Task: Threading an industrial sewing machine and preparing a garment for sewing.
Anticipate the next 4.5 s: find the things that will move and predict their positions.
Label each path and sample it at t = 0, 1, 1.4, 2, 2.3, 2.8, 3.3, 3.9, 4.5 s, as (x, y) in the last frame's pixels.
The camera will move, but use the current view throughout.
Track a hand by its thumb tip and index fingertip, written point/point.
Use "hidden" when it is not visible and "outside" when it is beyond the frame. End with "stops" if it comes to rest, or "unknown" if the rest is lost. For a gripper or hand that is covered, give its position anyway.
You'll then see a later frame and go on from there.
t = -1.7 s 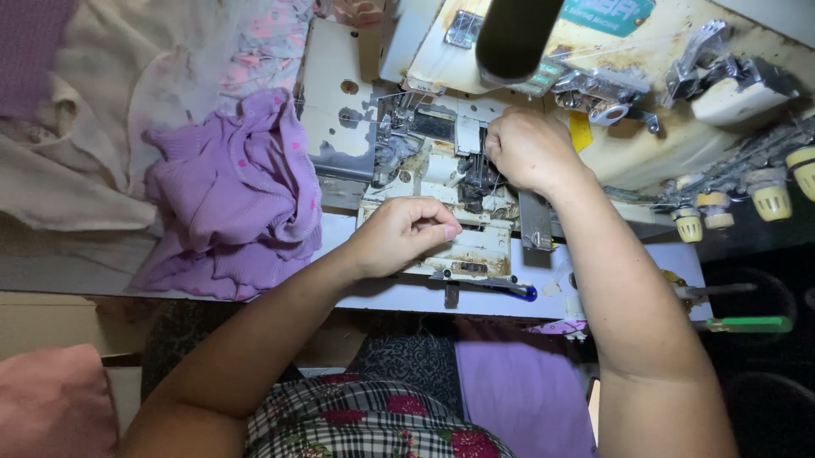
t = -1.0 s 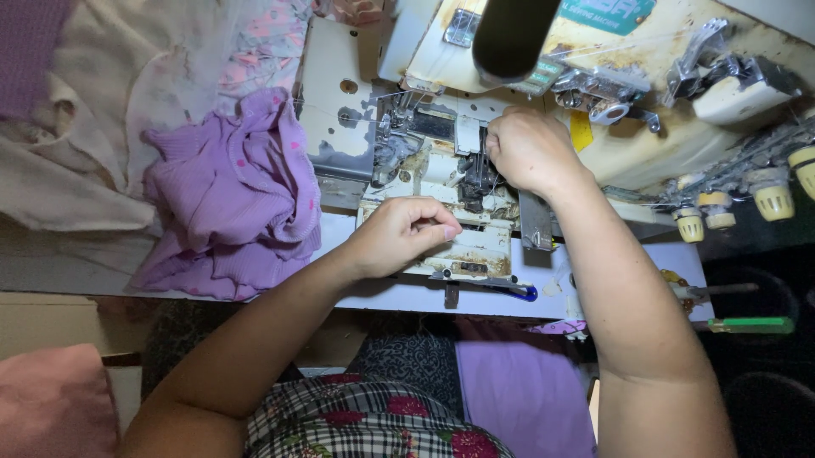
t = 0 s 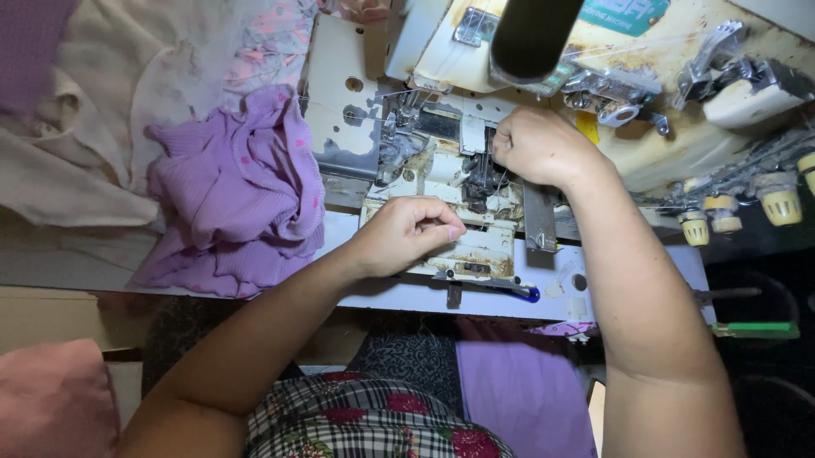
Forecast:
thin white sewing thread: (486, 172) (486, 174) (487, 171) (516, 148) (544, 235) (536, 266) (518, 214) (528, 256) (505, 198)
left hand: (455, 231)/(464, 233) (456, 230)/(463, 233) (456, 230)/(463, 233) (498, 168)/(489, 168) (491, 170)/(491, 148) (492, 171)/(496, 158) (488, 174)/(481, 175) (490, 185)/(492, 152) (477, 197)/(470, 201)
right hand: (503, 149)/(511, 168) (502, 153)/(504, 168) (503, 155)/(504, 166) (528, 147)/(522, 138) (565, 283)/(554, 271) (566, 350)/(555, 338) (560, 301)/(551, 291) (557, 319)/(551, 311) (581, 273)/(575, 262)

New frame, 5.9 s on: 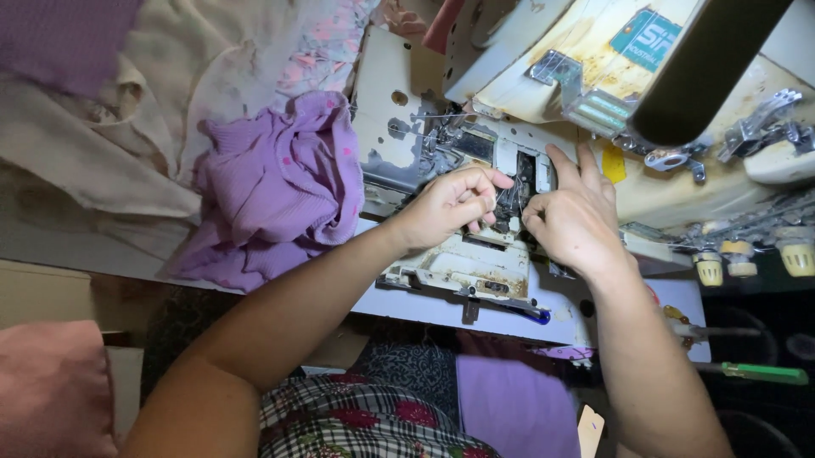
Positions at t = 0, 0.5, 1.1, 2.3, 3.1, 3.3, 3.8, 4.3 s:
thin white sewing thread: (509, 207) (510, 210) (502, 202) (496, 204) (507, 212) (498, 228) (496, 238) (502, 226)
left hand: (489, 203)/(491, 209) (488, 202)/(492, 207) (480, 208)/(479, 215) (477, 208)/(476, 215) (488, 222)/(486, 229) (494, 231)/(490, 230) (489, 231)/(486, 235) (495, 225)/(498, 222)
right hand: (528, 220)/(526, 227) (535, 223)/(536, 220) (540, 182)/(526, 171) (533, 190)/(522, 163) (563, 183)/(546, 163) (507, 257)/(503, 180) (501, 238)/(499, 237) (507, 231)/(506, 234)

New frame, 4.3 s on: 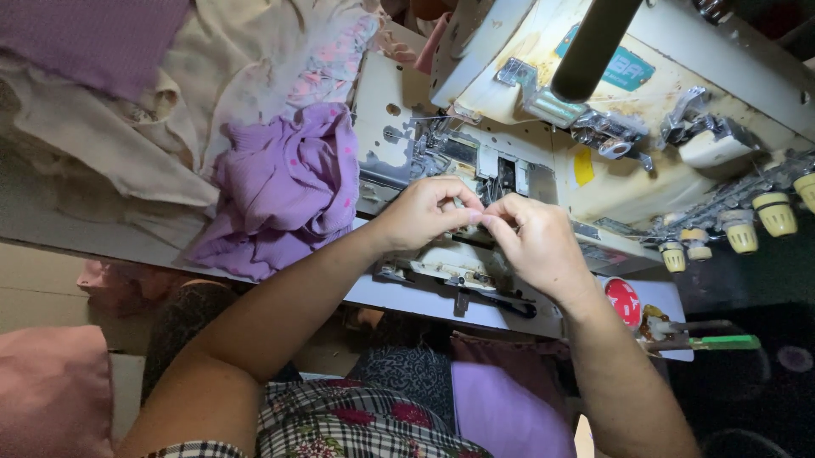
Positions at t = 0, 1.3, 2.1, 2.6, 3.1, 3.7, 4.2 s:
thin white sewing thread: (481, 214) (486, 187) (495, 209) (490, 183) (480, 180) stops
left hand: (475, 213)/(479, 211) (456, 192)/(467, 183) (456, 195)/(468, 193) (455, 197)/(463, 199) (453, 195)/(457, 198) (455, 197)/(457, 202) (456, 195)/(461, 196)
right hand: (486, 218)/(486, 220) (500, 185)/(501, 182) (514, 214)/(511, 219) (496, 179)/(501, 179) (489, 181)/(490, 178) stops

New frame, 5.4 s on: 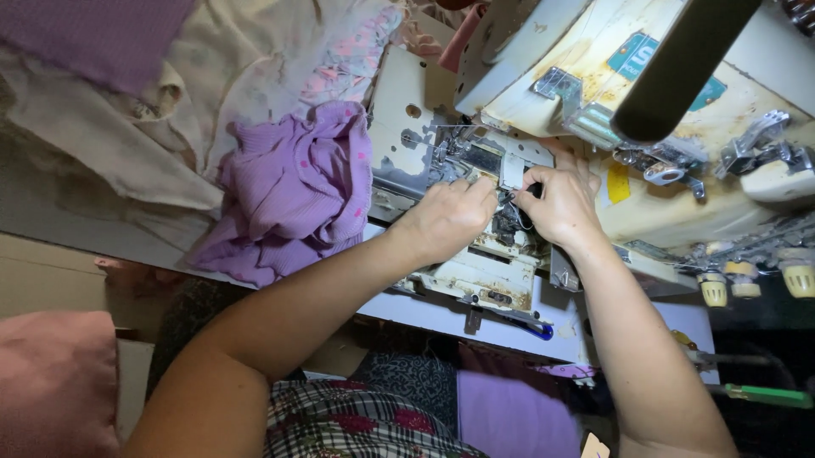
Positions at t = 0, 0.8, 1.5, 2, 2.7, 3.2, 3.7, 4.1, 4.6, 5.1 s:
thin white sewing thread: (508, 195) (509, 194) (514, 196) (464, 222) hidden hidden (448, 226) (450, 224) (455, 227) (448, 231)
left hand: (480, 195)/(484, 202) (490, 201)/(486, 204) (506, 202)/(497, 201) (433, 213)/(418, 231) (453, 212)/(449, 208) (450, 231)/(453, 221) (448, 223)/(447, 215) (450, 228)/(448, 217) (448, 229)/(424, 229) (452, 234)/(447, 222)
right hand: (516, 198)/(522, 195) (515, 197)/(521, 193) (518, 190)/(520, 187) (715, 295)/(708, 277) (525, 297)/(525, 265) (447, 250)/(455, 198) (456, 224)/(454, 227) (456, 227)/(453, 229) (466, 228)/(463, 231) (453, 231)/(453, 234)

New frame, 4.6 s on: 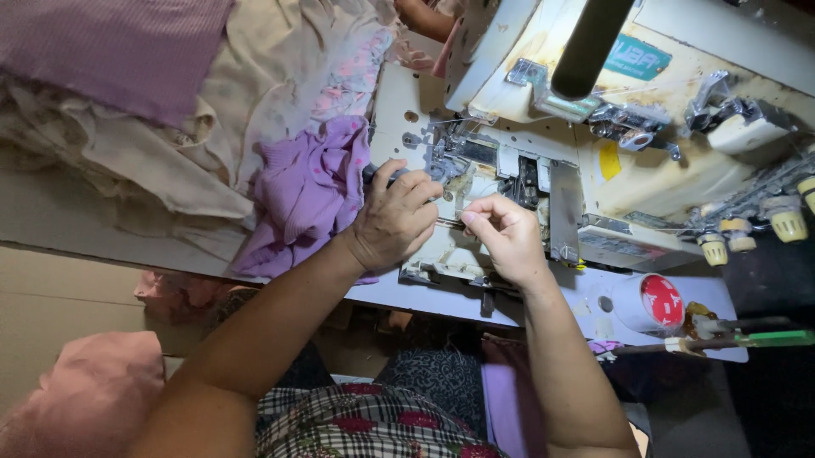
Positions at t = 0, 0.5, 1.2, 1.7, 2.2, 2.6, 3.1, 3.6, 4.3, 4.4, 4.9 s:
thin white sewing thread: (456, 214) (449, 216) (448, 218) (445, 215) (471, 175) (472, 175) (474, 170) (469, 170) stops
left hand: (448, 215)/(427, 217) (452, 218)/(447, 208) (450, 214)/(446, 205) (448, 215)/(443, 209) (444, 205)/(422, 208) stops
right hand: (466, 213)/(463, 217) (454, 217)/(454, 219) (457, 215)/(456, 217) (448, 218)/(449, 215) (479, 176)/(487, 177) (482, 170)/(486, 177) (480, 169)/(487, 177) stops

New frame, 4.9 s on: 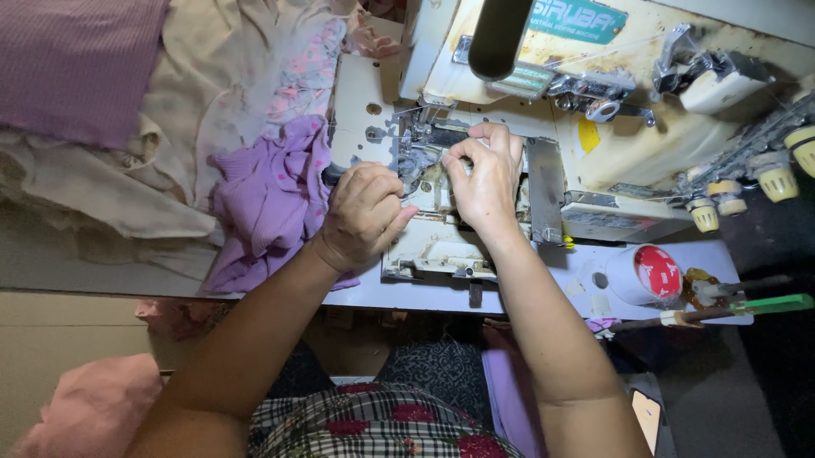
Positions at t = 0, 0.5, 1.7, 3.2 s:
thin white sewing thread: (438, 160) (436, 163) (432, 148) (483, 245)
left hand: (417, 206)/(392, 212) (418, 207)/(392, 213) (416, 207)/(392, 210) (475, 248)/(479, 252)
right hand: (446, 157)/(455, 163) (445, 162)/(454, 164) (442, 140)/(444, 148) (488, 250)/(506, 216)

